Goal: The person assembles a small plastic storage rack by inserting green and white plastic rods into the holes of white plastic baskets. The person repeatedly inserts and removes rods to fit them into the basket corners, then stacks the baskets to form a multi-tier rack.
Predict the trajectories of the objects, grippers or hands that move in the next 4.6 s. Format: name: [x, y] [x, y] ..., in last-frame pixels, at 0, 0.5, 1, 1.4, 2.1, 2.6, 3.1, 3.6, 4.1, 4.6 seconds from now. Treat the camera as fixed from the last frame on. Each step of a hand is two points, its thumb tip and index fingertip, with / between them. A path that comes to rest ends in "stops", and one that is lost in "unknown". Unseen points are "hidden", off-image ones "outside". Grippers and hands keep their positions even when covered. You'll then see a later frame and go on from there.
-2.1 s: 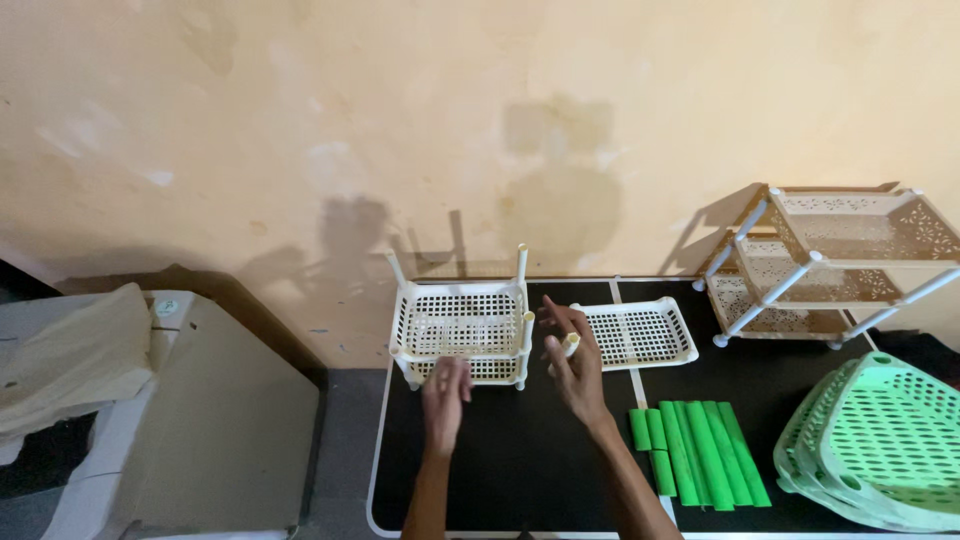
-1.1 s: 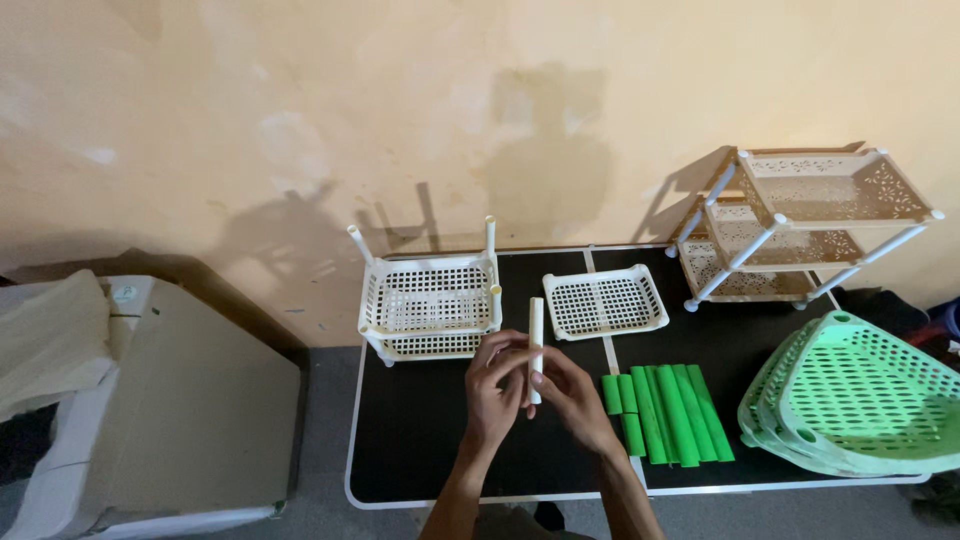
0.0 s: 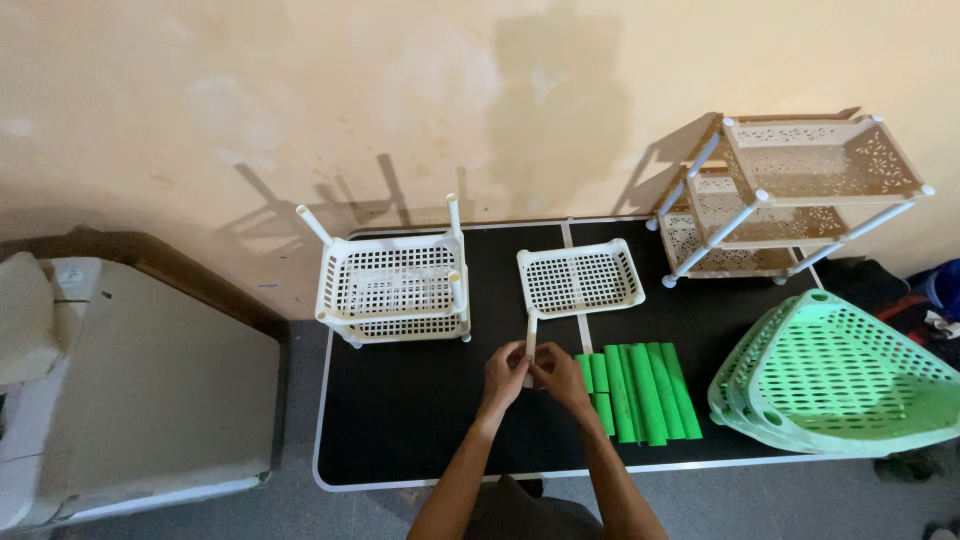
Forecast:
white two-tier plastic basket rack: [393, 288] [393, 288] [393, 288] [393, 288] [393, 288] [393, 288] [393, 288] [381, 283] [334, 303] [406, 386]
white plastic rod: [531, 345] [532, 348] [528, 348] [530, 347] [532, 347] [515, 366] stops
white plastic rod: [456, 291] [456, 291] [456, 291] [456, 291] [456, 291] [456, 291] [456, 291] [446, 277] [426, 250] [434, 271]
white plastic rod: [454, 216] [454, 216] [454, 216] [454, 216] [454, 216] [454, 216] [454, 216] [454, 216] [476, 222] [534, 318]
white plastic rod: [315, 225] [315, 225] [315, 225] [315, 225] [315, 225] [315, 225] [315, 225] [315, 225] [333, 178] [375, 210]
left hand: [530, 354]/[525, 342] [538, 352]/[535, 352] [533, 355]/[529, 352] [535, 355]/[527, 351] [533, 357]/[524, 353] [515, 330]/[512, 318] [361, 316]/[360, 302] [390, 321]/[398, 305] [375, 303]/[369, 275] [416, 333]/[399, 313]
right hand: [528, 361]/[533, 354] [524, 351]/[531, 344] [525, 351]/[529, 343] [525, 357]/[532, 345] [527, 354]/[539, 342] [525, 319]/[531, 301] [437, 288]/[449, 254] [436, 291]/[440, 285] [407, 268]/[407, 268] [397, 292]/[417, 225]

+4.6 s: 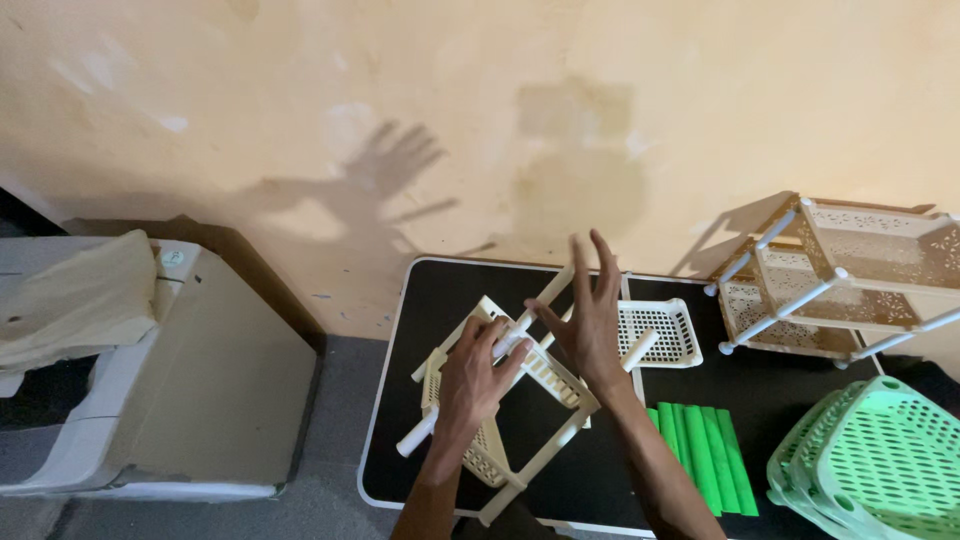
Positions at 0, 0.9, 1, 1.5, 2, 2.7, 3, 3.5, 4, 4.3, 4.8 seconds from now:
white two-tier plastic basket rack: [502, 397] [475, 334] [475, 336] [481, 307] [487, 298] [443, 295] stops
white plastic rod: [550, 293] [569, 363] [569, 364] [610, 320] [585, 325] [492, 332] [493, 335] [542, 325] [583, 344] [610, 346] [587, 382]
white plastic rod: [636, 353] [579, 409] [580, 414] [576, 339] [559, 302] [478, 324] stops
white plastic rod: [496, 232] [553, 294] [556, 301] [543, 222] [538, 195] [483, 213] stops
left hand: [528, 347]/[506, 328] [539, 392]/[528, 344] [541, 396]/[529, 345] [511, 348]/[484, 321] [474, 338]/[449, 318] [414, 345]/[397, 325] [410, 344]/[392, 324] [518, 360]/[507, 328] [584, 369]/[592, 351] [607, 351]/[605, 335] [601, 396]/[585, 381]
right hand: [528, 305]/[565, 247] [544, 372]/[541, 350] [542, 375]/[540, 353] [596, 326]/[591, 302] [550, 329]/[551, 304] [472, 338]/[474, 328] [470, 341]/[474, 320] [522, 319]/[525, 287] [570, 359]/[578, 315] [597, 365]/[605, 348] [599, 392]/[605, 385]

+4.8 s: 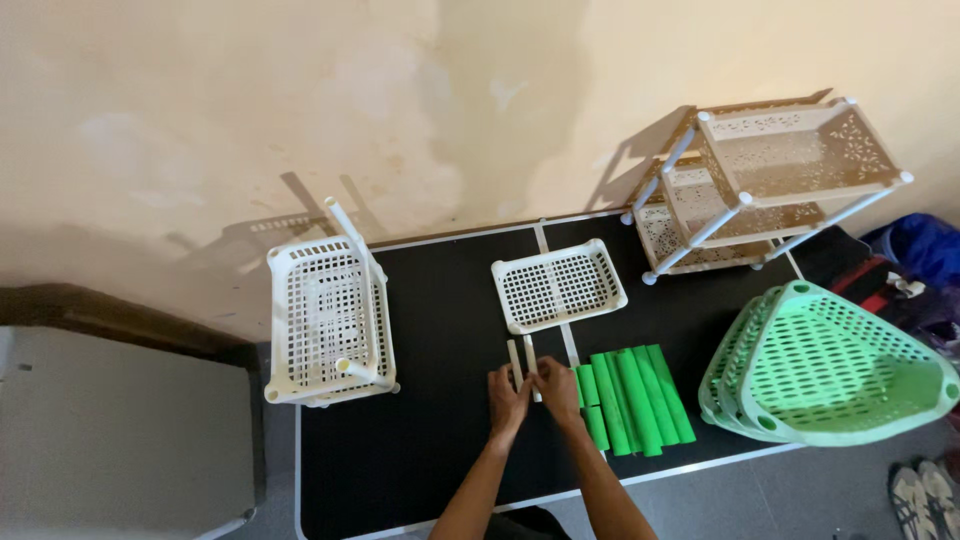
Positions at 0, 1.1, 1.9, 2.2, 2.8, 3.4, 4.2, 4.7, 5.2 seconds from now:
white two-tier plastic basket rack: [329, 321] [329, 321] [329, 321] [325, 314] [334, 321] [362, 403] [337, 382] [356, 415] [340, 393]
white plastic rod: [533, 364] [512, 369] [478, 431] stops
white plastic rod: [514, 364] [501, 368] [455, 455] stops
white plastic rod: [357, 370] [357, 370] [357, 370] [357, 370] [313, 339] [325, 317] [411, 384] [422, 396] [420, 395]
white plastic rod: [345, 224] [345, 224] [345, 224] [345, 224] [373, 229] [499, 350] [454, 441] [476, 476] [465, 445]
left hand: [531, 375]/[513, 363] [510, 382]/[498, 365] [391, 330]/[382, 307] [297, 384]/[289, 361] [278, 392]/[273, 374] [328, 391]/[283, 350] [384, 410]/[371, 364] [394, 422]/[387, 379] [392, 417]/[380, 376]
right hand: [529, 373]/[534, 363] [510, 377]/[516, 363] [416, 312]/[412, 294] [335, 388]/[325, 356] [318, 374]/[312, 360] [310, 340]/[313, 313] [393, 402]/[390, 377] [405, 415]/[402, 386] [406, 412]/[393, 377]

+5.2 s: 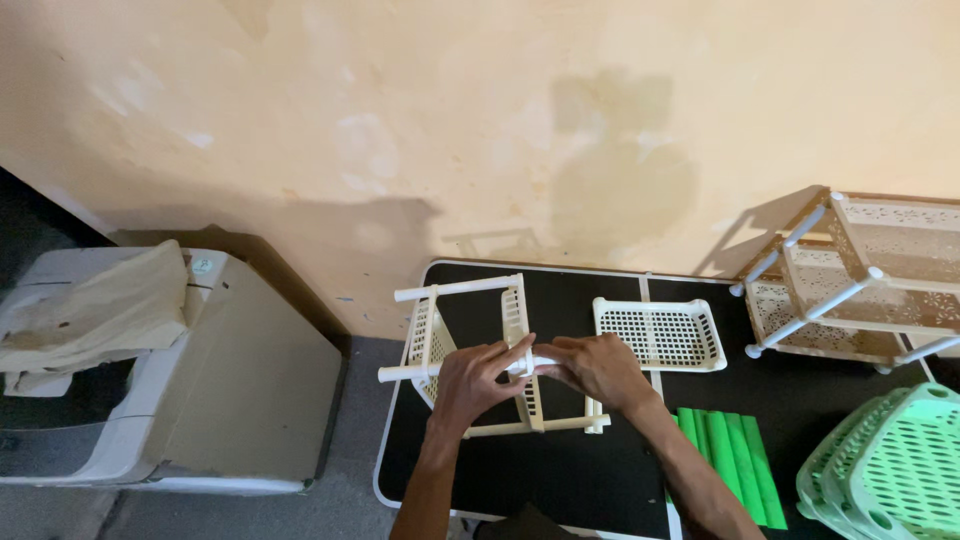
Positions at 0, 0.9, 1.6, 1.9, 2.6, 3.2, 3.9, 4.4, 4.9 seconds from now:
white two-tier plastic basket rack: [473, 353] [487, 310] [491, 323] [478, 323] stops
white plastic rod: [555, 361] [638, 311] [577, 332] [562, 338] [576, 351] [532, 351] [585, 359] [627, 374] [605, 405]
white plastic rod: [574, 423] [600, 287] [568, 312] [552, 323] stops
left hand: [523, 376]/[526, 336] [447, 339]/[406, 313] [439, 345]/[417, 327] [429, 352]/[407, 335] [555, 390]/[555, 366] [507, 346]/[485, 325] [574, 385]/[570, 362] [628, 396]/[621, 382] [603, 422]/[587, 385]
right hand: [540, 372]/[532, 343] [617, 299]/[624, 273] [558, 330]/[559, 325] [544, 340]/[543, 328] [545, 338]/[541, 301] [552, 378]/[552, 354] [583, 366]/[580, 350] [629, 388]/[632, 377] [604, 407]/[610, 405]

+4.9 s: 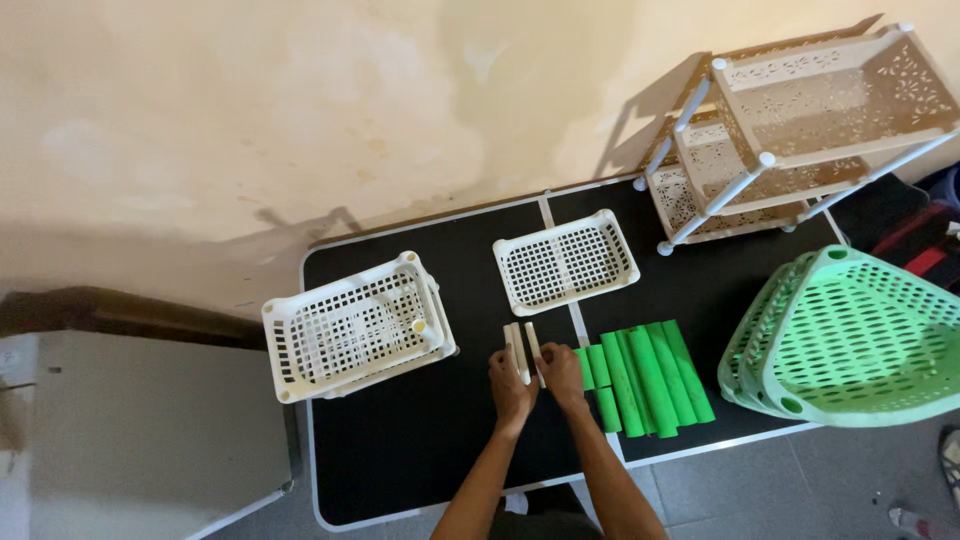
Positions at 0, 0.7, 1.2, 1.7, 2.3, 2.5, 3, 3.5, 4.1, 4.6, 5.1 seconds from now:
white two-tier plastic basket rack: [357, 328] [357, 328] [357, 328] [359, 328] [322, 357] [366, 387] [375, 442] [328, 387] [323, 376] [304, 350] [327, 334]
white plastic rod: [535, 353] [526, 346] [524, 376] stops
white plastic rod: [426, 332] [426, 332] [426, 332] [432, 317] [375, 317] [358, 330] [407, 324] [430, 380] [429, 379] [427, 376] [465, 338]
left hand: [536, 373]/[510, 342] [519, 370]/[501, 346] [476, 341]/[472, 326] [365, 374]/[352, 359] [289, 364]/[282, 338] [329, 356]/[341, 338] [391, 397]/[367, 352] [422, 416]/[399, 365] [412, 418]/[388, 368] [398, 417]/[371, 369] [330, 393]/[290, 371]
right hand: [535, 355]/[541, 350] [528, 354]/[535, 340] [484, 313]/[480, 290] [416, 327]/[413, 301] [372, 305]/[354, 306] [361, 306]/[342, 314] [409, 317]/[408, 290] [414, 401]/[413, 382] [406, 408]/[408, 379] [404, 400]/[405, 371] [428, 339]/[425, 322]

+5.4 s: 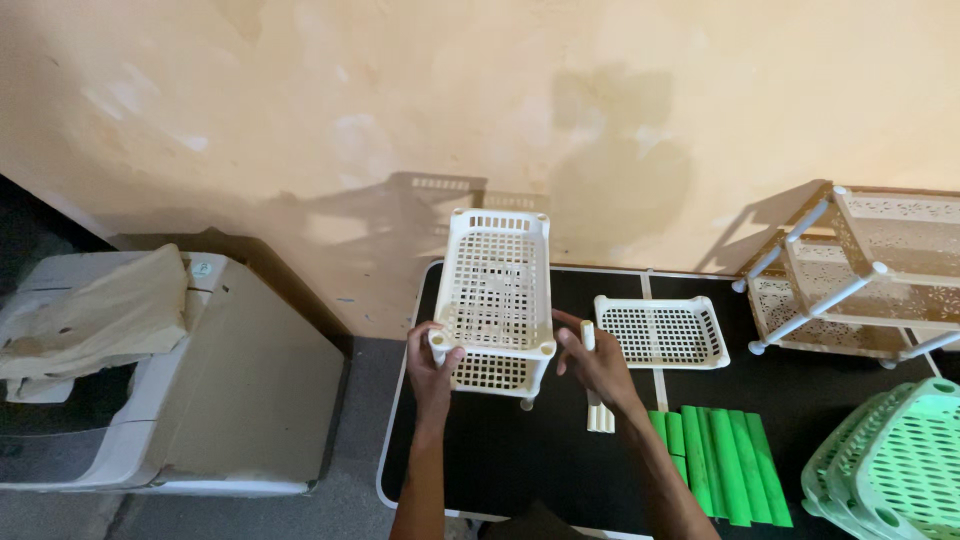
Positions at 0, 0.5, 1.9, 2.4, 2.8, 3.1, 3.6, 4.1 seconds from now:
white plastic rod: [588, 342] [574, 356] [551, 358] [577, 347] [592, 359] [609, 358] [578, 394] [581, 390]
left hand: [461, 349]/[439, 327] [469, 348]/[451, 328] [537, 333]/[544, 317] [571, 360]/[557, 342] [593, 382]/[584, 359] [605, 378]/[601, 362] [582, 395]/[577, 389] [586, 396]/[573, 386]
right hand: [562, 332]/[557, 315] [546, 351]/[543, 341] [532, 388]/[531, 334] [606, 344]/[607, 325] [595, 358]/[602, 330] [611, 366]/[614, 350] [591, 410]/[611, 383] [594, 419]/[611, 390]

